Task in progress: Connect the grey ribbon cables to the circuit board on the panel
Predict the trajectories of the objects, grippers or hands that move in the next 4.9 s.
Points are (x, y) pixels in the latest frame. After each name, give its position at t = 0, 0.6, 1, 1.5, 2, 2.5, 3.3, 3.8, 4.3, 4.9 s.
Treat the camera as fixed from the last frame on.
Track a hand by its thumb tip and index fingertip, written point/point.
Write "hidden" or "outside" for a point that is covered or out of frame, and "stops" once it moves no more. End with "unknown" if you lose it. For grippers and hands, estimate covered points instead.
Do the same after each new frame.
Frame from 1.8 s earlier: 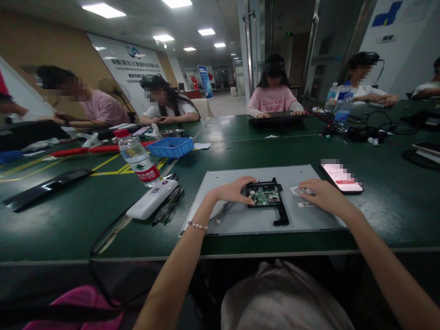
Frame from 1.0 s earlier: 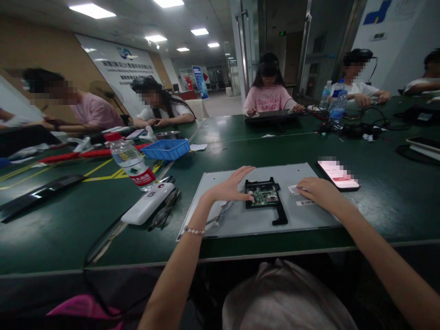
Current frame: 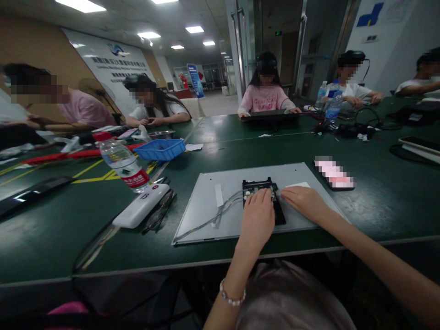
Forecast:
grey ribbon cables: (216, 217) (216, 217) (216, 217) (216, 217) (216, 217) (216, 217) (216, 217) (216, 217) (216, 217) (223, 208)
left hand: (271, 204)/(274, 191) (281, 207)/(284, 195) (281, 207)/(283, 196) (279, 207)/(275, 191) (281, 207)/(281, 193) (281, 208)/(282, 199) (281, 207)/(278, 193) (280, 207)/(278, 192) (281, 208)/(278, 193) (220, 201)/(222, 191)

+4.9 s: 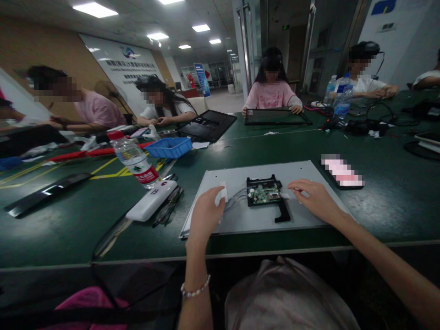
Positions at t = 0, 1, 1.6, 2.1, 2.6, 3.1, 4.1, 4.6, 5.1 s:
long white tape strip: (223, 192) (227, 201) (226, 202) (230, 202) (227, 199) (216, 184) hidden hidden hidden
small pale tape piece: (285, 195) (285, 195) (285, 195) (285, 195) (285, 195) (272, 187) (251, 174) hidden hidden
left hand: (224, 198)/(226, 188) (236, 210)/(238, 210) (227, 211)/(231, 200) (230, 204)/(228, 194) (233, 211)/(237, 205) (218, 189)/(224, 187) (248, 177)/(253, 174) (247, 179)/(249, 182) (247, 180)/(248, 182)
right hand: (295, 192)/(287, 191) (276, 205)/(264, 196) (230, 234)/(225, 215) (243, 231)/(238, 209) (287, 200)/(283, 197) (308, 184)/(305, 188) (258, 177)/(254, 178) (275, 171)/(274, 174) (273, 170)/(270, 172)

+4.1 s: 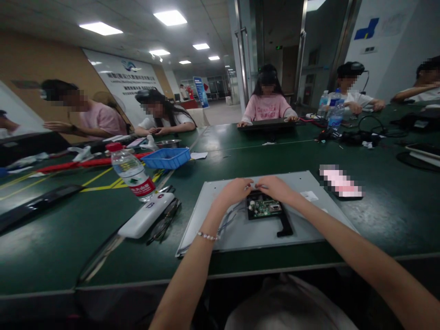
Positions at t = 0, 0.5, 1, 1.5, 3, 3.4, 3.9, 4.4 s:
small pale tape piece: (253, 185) hidden hidden hidden (301, 190) (285, 201) (287, 204) (286, 205)
left hand: (249, 188)/(254, 185) (249, 191)/(250, 193) (249, 191)/(250, 193) (249, 191)/(250, 193) (257, 189)/(259, 186) (275, 195)/(282, 192) (281, 211)/(289, 209) (281, 210)/(288, 209)
right hand: (259, 188)/(256, 189) (277, 182)/(275, 185) (275, 181)/(272, 182) (270, 189)/(266, 192) (305, 192)/(303, 193) (287, 201)/(283, 196) (287, 205)/(283, 201) (291, 204)/(284, 202)

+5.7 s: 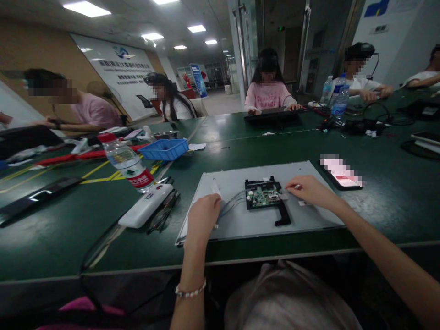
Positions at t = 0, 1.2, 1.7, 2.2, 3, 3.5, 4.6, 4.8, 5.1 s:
long white tape strip: (216, 191) (227, 204) (229, 205) (231, 204) (225, 190) stops
small pale tape piece: (283, 196) (283, 196) (283, 194) (295, 186) (268, 178) hidden hidden hidden hidden
left hand: (219, 201)/(221, 201) (229, 210)/(230, 209) (230, 210)/(230, 204) (240, 218)/(242, 210) (224, 201)/(227, 202) (227, 201)/(229, 196) (244, 202)/(246, 193) (270, 208)/(269, 191) (271, 209)/(269, 195)
right hand: (291, 190)/(284, 192) (289, 191)/(283, 193) (286, 199)/(279, 190) (299, 184)/(295, 183) (273, 183)/(266, 177) (279, 169)/(275, 171) (285, 171)/(282, 172) (275, 171)/(273, 172) (264, 174)/(261, 176)

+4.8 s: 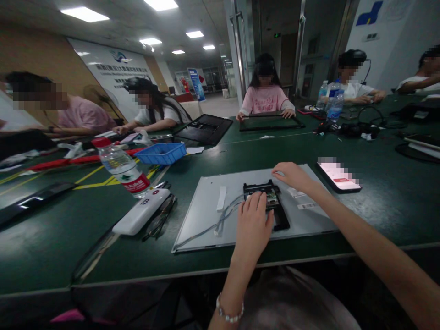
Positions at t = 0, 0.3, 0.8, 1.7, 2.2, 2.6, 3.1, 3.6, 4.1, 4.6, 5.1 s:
grey ribbon cables: (218, 222) (218, 222) (218, 222) (218, 222) (218, 222) (218, 222) (218, 222) (218, 222) (218, 222) (218, 222) (222, 213)
small pale tape piece: hidden hidden hidden (291, 189) (286, 196) (284, 194) (284, 196) (283, 198) stops
left hand: (269, 213)/(268, 196) (271, 214)/(268, 200) (270, 214)/(269, 199) (271, 215)/(270, 199) (271, 215)/(270, 199) (269, 213)/(269, 198) (287, 213)/(285, 198) (289, 213)/(285, 200) (288, 214)/(285, 201) (263, 206)/(261, 192) (221, 214)/(227, 202)
right hand: (274, 174)/(272, 175) (262, 178)/(260, 179) (254, 185)/(250, 185) (297, 190)/(290, 188) (288, 192)/(285, 191) (285, 192)/(280, 191) (284, 195)/(284, 193) (284, 197)/(283, 196) (285, 197)/(281, 196) (286, 187)/(282, 189) (286, 187)/(283, 188)

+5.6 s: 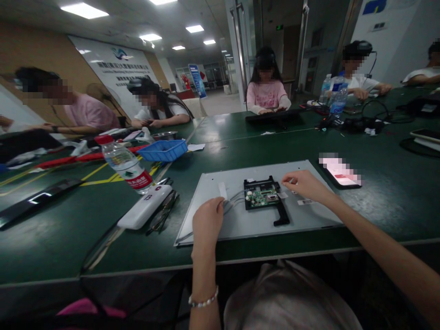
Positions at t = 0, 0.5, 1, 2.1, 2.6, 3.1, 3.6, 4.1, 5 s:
grey ribbon cables: (223, 208) (223, 209) (223, 208) (225, 205) (224, 206) (225, 206) (223, 210) (219, 216) (219, 216)
long white tape strip: (223, 192) (226, 199) (226, 198) (224, 195) (223, 196) (224, 196) (218, 193) (218, 203) hidden
small pale tape piece: (283, 195) (283, 195) (283, 194) (264, 174) (256, 177) (282, 173) (283, 173) hidden hidden
left hand: (222, 203)/(226, 201) (228, 211)/(233, 209) (232, 207)/(232, 198) (229, 206)/(235, 202) (228, 208)/(234, 203) (228, 207)/(234, 204) (222, 205)/(227, 202) (241, 173)/(244, 169) (251, 209)/(257, 179)
right hand: (285, 184)/(282, 186) (286, 184)/(282, 186) (285, 191)/(281, 191) (265, 179)/(260, 174) (255, 175)/(253, 177) (284, 170)/(282, 172) (283, 176)/(281, 172) (284, 173)/(282, 175) (267, 179)/(266, 182)

